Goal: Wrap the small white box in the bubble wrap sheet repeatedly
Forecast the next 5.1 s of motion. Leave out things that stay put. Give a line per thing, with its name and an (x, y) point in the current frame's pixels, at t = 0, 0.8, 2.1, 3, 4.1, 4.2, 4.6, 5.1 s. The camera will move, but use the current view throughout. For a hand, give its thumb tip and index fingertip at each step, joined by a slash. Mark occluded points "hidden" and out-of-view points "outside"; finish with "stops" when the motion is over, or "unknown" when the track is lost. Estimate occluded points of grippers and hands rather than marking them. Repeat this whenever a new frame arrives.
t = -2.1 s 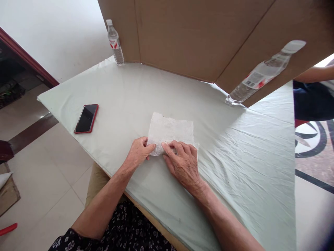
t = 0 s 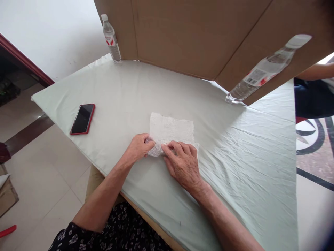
left hand: (155, 143)/(152, 145) (158, 144)/(165, 144) (170, 152)/(173, 149) (171, 145)/(171, 134) (168, 145)/(174, 142) (168, 145)/(174, 145) (168, 146)/(173, 146) (168, 146)/(171, 145)
right hand: (167, 154)/(162, 147) (172, 157)/(165, 152) (180, 147)/(191, 132) (177, 158)/(177, 134) (177, 142)/(172, 134) (179, 140)/(176, 133) (169, 129)/(176, 126) (167, 129)/(168, 130)

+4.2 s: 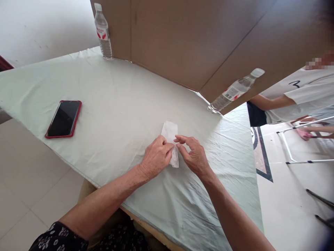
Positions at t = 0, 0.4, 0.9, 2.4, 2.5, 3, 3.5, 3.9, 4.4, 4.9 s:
small white box with red logo: hidden hidden hidden (172, 151) (170, 148) stops
left hand: (168, 149)/(173, 148) (168, 149)/(172, 149) (167, 149)/(170, 149) (168, 149)/(161, 151) (166, 140)/(160, 146) (172, 148)/(169, 126) stops
right hand: (179, 143)/(175, 136) (168, 133)/(172, 129) (170, 133)/(169, 134) (173, 146)/(168, 145) (173, 139)/(169, 140) (183, 134)/(181, 131) (174, 136)/(166, 137) (179, 137)/(175, 135) (175, 140)/(170, 135) (177, 138)/(172, 137)

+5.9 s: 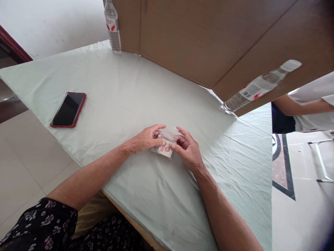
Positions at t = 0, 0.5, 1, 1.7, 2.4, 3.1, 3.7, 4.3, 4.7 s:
left hand: (166, 143)/(166, 126) (169, 148)/(171, 129) (169, 141)/(171, 139) (165, 135)/(167, 139) (164, 136)/(166, 137) (162, 134)/(167, 130) (159, 131)/(164, 120) (167, 144)/(171, 126) (159, 139)/(165, 122)
right hand: (170, 144)/(175, 128) (178, 131)/(180, 124) (175, 135)/(175, 130) (171, 155)/(170, 156) (164, 154)/(172, 127) (165, 148)/(168, 135) (165, 148)/(169, 135) (166, 149)/(170, 137) (164, 150)/(166, 137)

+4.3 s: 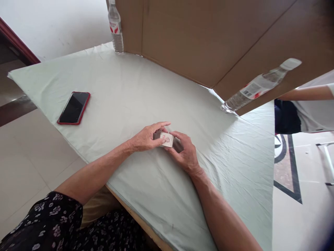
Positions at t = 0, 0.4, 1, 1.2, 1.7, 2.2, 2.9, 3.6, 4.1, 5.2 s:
bubble wrap sheet: (166, 139) (164, 140) (164, 139) (165, 139) (166, 139) (170, 144) (177, 148) (175, 151) (176, 140) (175, 132)
small white box with red logo: (166, 140) (165, 141) (164, 141) (165, 140) (166, 140) (171, 145) (176, 152) hidden hidden (169, 140)
left hand: (167, 141)/(171, 123) (159, 136)/(165, 120) (164, 138)/(166, 125) (163, 140)/(167, 124) (160, 145)/(172, 122) (163, 151)/(178, 127) (167, 158)/(179, 129) (171, 149)/(176, 145) (168, 144)/(174, 136) (149, 131)/(148, 132)
right hand: (166, 146)/(170, 134) (164, 147)/(167, 135) (163, 147)/(165, 134) (164, 146)/(167, 134) (172, 143)/(169, 139) (181, 138)/(178, 138) (198, 131)/(196, 133) (213, 126)/(207, 118) (187, 134)/(195, 124) (191, 136)/(193, 141)

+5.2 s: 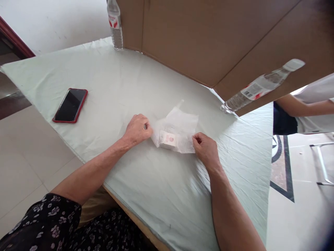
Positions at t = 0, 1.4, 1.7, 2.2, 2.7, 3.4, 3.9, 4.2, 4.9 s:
bubble wrap sheet: (175, 132) (170, 146) (171, 141) (167, 138) stops
small white box with red logo: (169, 140) (168, 141) (203, 131) (215, 139) (215, 139) (215, 139) (175, 137) (168, 141) (168, 141)
left hand: (148, 130)/(147, 131) (154, 140)/(157, 131) (154, 137)/(157, 129) (157, 145)/(156, 124) (156, 137)/(159, 119) (156, 156)/(165, 135) (157, 157)/(167, 129) stops
right hand: (191, 137)/(192, 141) (169, 146)/(172, 131) (198, 136)/(203, 125) (172, 148)/(176, 128) (171, 161)/(172, 134) (210, 137)/(220, 125) (175, 143)/(175, 128) (169, 148)/(169, 133) (169, 148)/(168, 133)

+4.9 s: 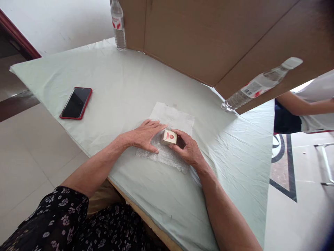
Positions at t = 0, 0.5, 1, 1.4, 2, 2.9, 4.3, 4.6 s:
bubble wrap sheet: (167, 137) (167, 137) (167, 137) (167, 137) (167, 137) (170, 128) (171, 129) (170, 125)
left hand: (158, 152)/(168, 127) (161, 142)/(171, 128) (161, 142)/(173, 127) (162, 140)/(174, 130) (161, 140)/(173, 131) (169, 145)/(171, 134) (165, 133)/(162, 134) (165, 132)/(163, 133)
right hand: (170, 144)/(170, 130) (169, 144)/(169, 130) (169, 143)/(170, 131) (170, 143)/(172, 129) (174, 141)/(179, 126) (175, 146)/(174, 148) (185, 131)/(186, 131) (166, 141)/(164, 137)

